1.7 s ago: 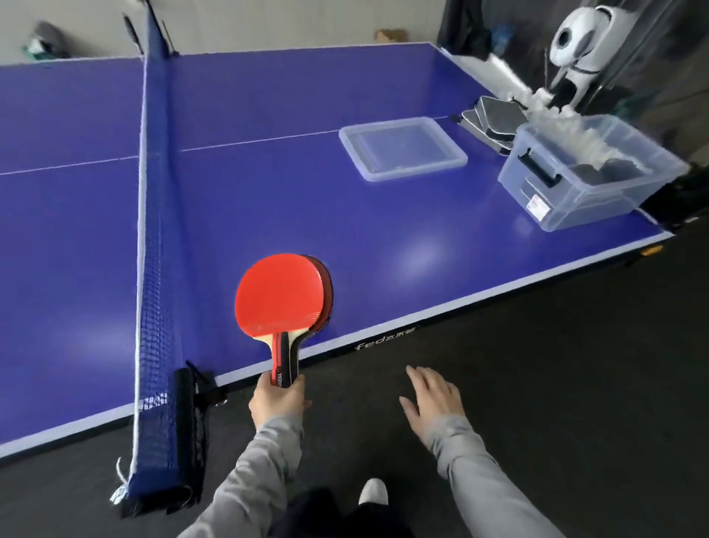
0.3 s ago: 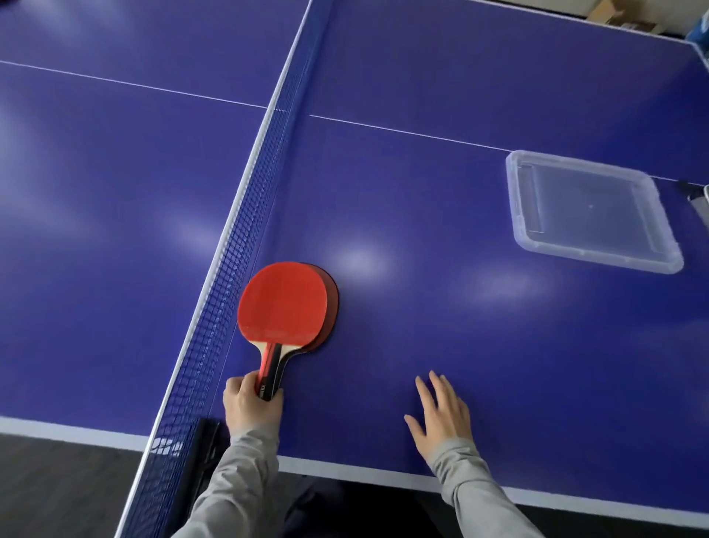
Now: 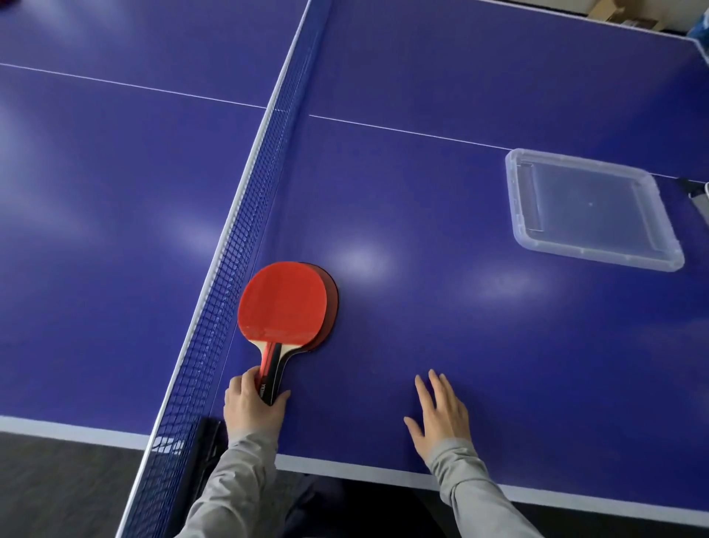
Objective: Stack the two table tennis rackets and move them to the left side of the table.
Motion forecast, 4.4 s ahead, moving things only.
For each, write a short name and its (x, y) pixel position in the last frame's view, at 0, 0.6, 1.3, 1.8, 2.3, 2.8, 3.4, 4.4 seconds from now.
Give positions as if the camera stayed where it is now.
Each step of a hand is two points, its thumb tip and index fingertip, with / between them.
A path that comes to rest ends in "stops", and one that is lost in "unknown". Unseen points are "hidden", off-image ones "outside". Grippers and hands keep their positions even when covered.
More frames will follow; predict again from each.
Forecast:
left hand: (288, 397)/(260, 376) (354, 457)/(348, 406) (612, 467)/(608, 420) outside outside outside outside outside
right hand: (406, 413)/(419, 372) (439, 418)/(449, 387) outside/(686, 510) outside outside outside outside outside

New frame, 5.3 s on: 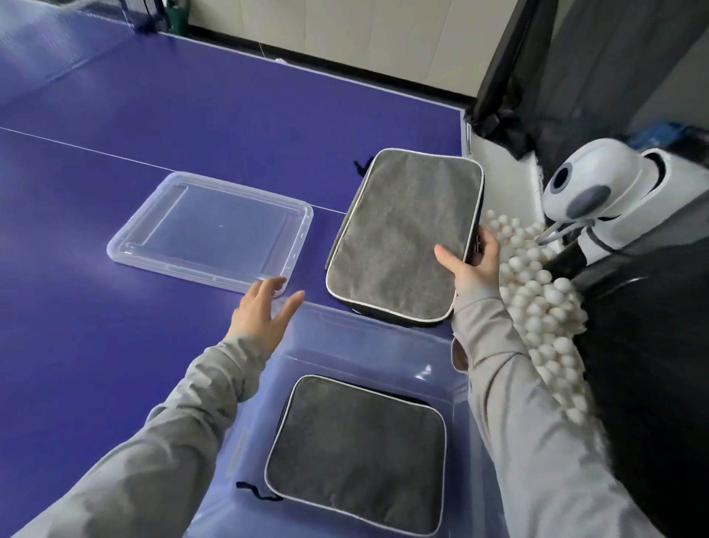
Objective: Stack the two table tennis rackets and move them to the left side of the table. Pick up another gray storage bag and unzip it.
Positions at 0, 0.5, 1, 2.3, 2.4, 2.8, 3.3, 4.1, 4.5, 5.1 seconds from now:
gray zippered storage bag with white piping: (407, 235) (255, 356) outside outside outside outside outside outside outside outside
left hand: (299, 295)/(286, 282) (199, 312)/(192, 292) outside outside outside outside outside outside outside outside
right hand: (436, 250)/(469, 228) (309, 372)/(335, 320) (3, 451)/(27, 392) outside outside outside outside outside outside outside

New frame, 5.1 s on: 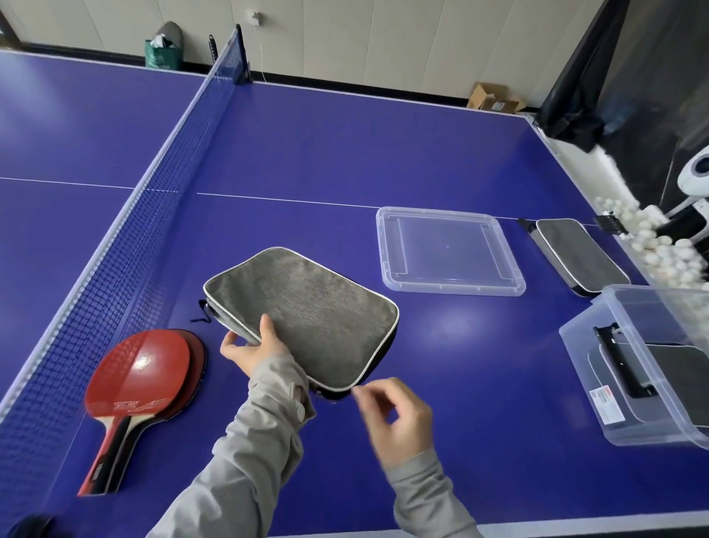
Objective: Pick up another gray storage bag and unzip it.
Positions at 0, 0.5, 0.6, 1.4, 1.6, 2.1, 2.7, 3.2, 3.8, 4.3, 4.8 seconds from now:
gray zippered storage bag with white piping: (302, 318) (358, 370) (364, 372) (381, 399) (374, 405) (368, 404) stops
left hand: (262, 314)/(239, 329) (312, 343)/(300, 334) (322, 348)/(293, 332) (361, 363)/(349, 343) (303, 375)/(289, 354) (282, 398)/(271, 367) (351, 434)/(329, 379) (347, 432)/(324, 382) (195, 443)/(164, 417) (145, 458)/(108, 442) (141, 453)/(120, 455)
right hand: (357, 386)/(361, 396) (417, 356)/(399, 355) (419, 359)/(407, 360) (412, 384)/(412, 402) (455, 386)/(449, 397) (469, 403)/(472, 413) (406, 419)/(411, 383) (403, 422)/(408, 385) (404, 428)/(415, 388) (407, 430)/(424, 392) (402, 430)/(419, 393)

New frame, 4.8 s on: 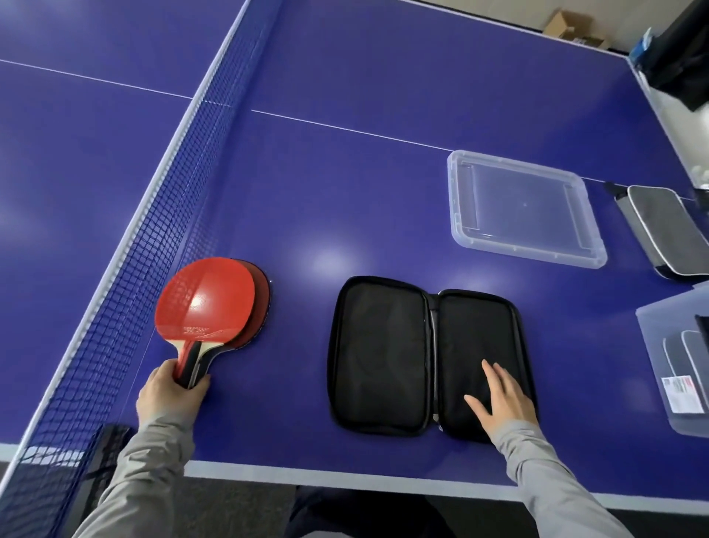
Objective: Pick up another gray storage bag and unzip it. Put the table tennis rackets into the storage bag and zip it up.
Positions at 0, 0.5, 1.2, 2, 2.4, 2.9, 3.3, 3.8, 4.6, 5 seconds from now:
stack of two red table tennis rackets: (207, 311) (308, 301) (470, 339) (475, 343) (478, 343) (484, 344) (483, 342) (493, 344) (493, 344) hidden
gray zippered storage bag with white piping: (432, 359) (432, 359) (432, 359) (432, 359) (432, 359) (432, 359) (432, 359) (432, 359) (494, 367) (507, 358)
left hand: (208, 379)/(189, 378) (304, 371)/(289, 369) (474, 405)/(464, 403) (493, 407)/(474, 402) (505, 402)/(480, 395) (500, 457)/(482, 418) (497, 440)/(482, 419) (375, 377)/(312, 363) (487, 420)/(479, 373) (560, 438)/(543, 386)
right hand: (467, 391)/(487, 358) (485, 391)/(508, 359) (525, 403)/(539, 370) (527, 412)/(533, 380) (527, 412)/(534, 381) (521, 418)/(536, 381) (519, 424)/(535, 386) (519, 424)/(535, 387) (538, 384)/(547, 358) (528, 366)/(540, 357)

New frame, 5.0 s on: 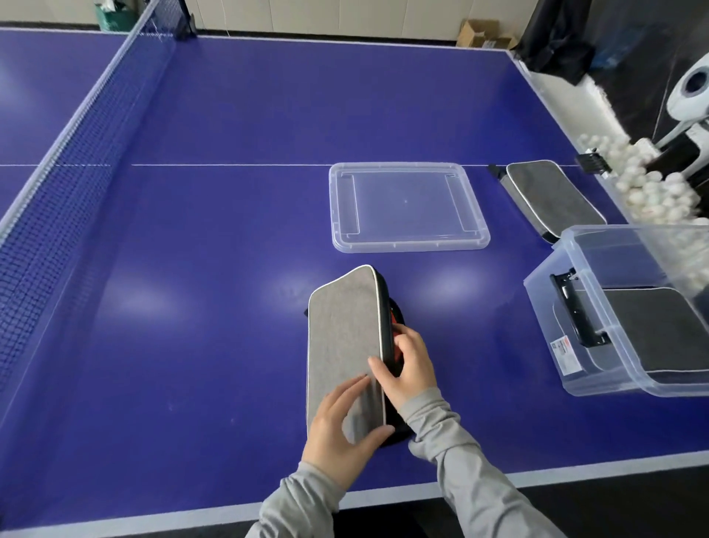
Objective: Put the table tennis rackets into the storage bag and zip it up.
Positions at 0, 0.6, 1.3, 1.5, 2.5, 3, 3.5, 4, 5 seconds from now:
gray zippered storage bag with white piping: (350, 355) (366, 368) (374, 368) (377, 367) (322, 283) (307, 275) (319, 271) (324, 280) (352, 319)
left hand: (388, 426)/(372, 376) (339, 357)/(310, 347) (354, 353)/(336, 354) (359, 353)/(337, 347) (308, 285)/(274, 305) (294, 277)/(259, 298) (295, 270)/(263, 282) (294, 276)/(266, 279) (321, 314)/(302, 274)
right hand: (372, 359)/(387, 347) (406, 370)/(415, 366) (419, 369)/(417, 351) (421, 367)/(419, 349) (349, 359)/(369, 366) (376, 352)/(378, 362) (409, 326)/(415, 334) (436, 296)/(445, 298) (428, 263)/(430, 259)

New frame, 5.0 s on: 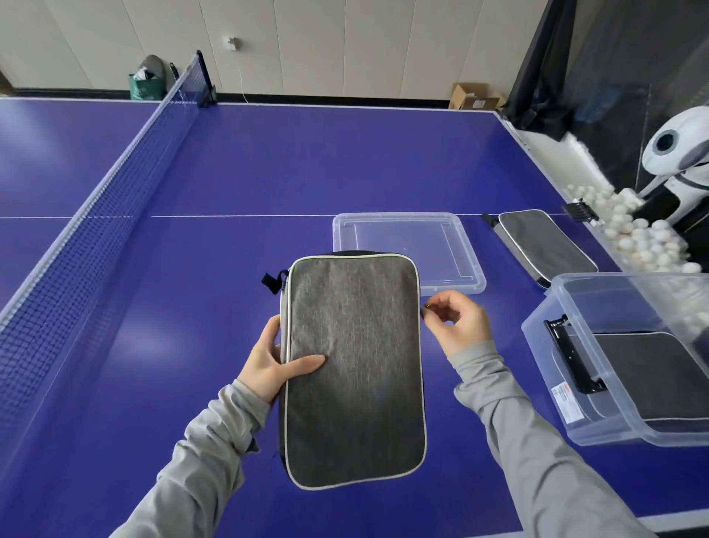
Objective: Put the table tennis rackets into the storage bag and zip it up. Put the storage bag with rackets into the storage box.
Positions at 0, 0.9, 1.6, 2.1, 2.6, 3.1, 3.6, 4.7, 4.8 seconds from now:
gray zippered storage bag with white piping: (353, 366) (323, 379) (324, 395) (334, 389) (315, 319) (339, 328) (430, 346) outside outside
left hand: (324, 363)/(307, 323) (311, 377)/(305, 320) (326, 388)/(339, 334) (331, 382)/(325, 332) (292, 329)/(269, 325) (316, 356)/(305, 342) (324, 322)/(311, 303) (658, 332)/(598, 300) (691, 332)/(624, 300)
right hand: (424, 311)/(426, 308) (423, 304)/(421, 298) (404, 304)/(397, 299) (392, 306)/(394, 284) (392, 360)/(422, 336) (406, 355)/(428, 332) (512, 358)/(517, 324) outside outside

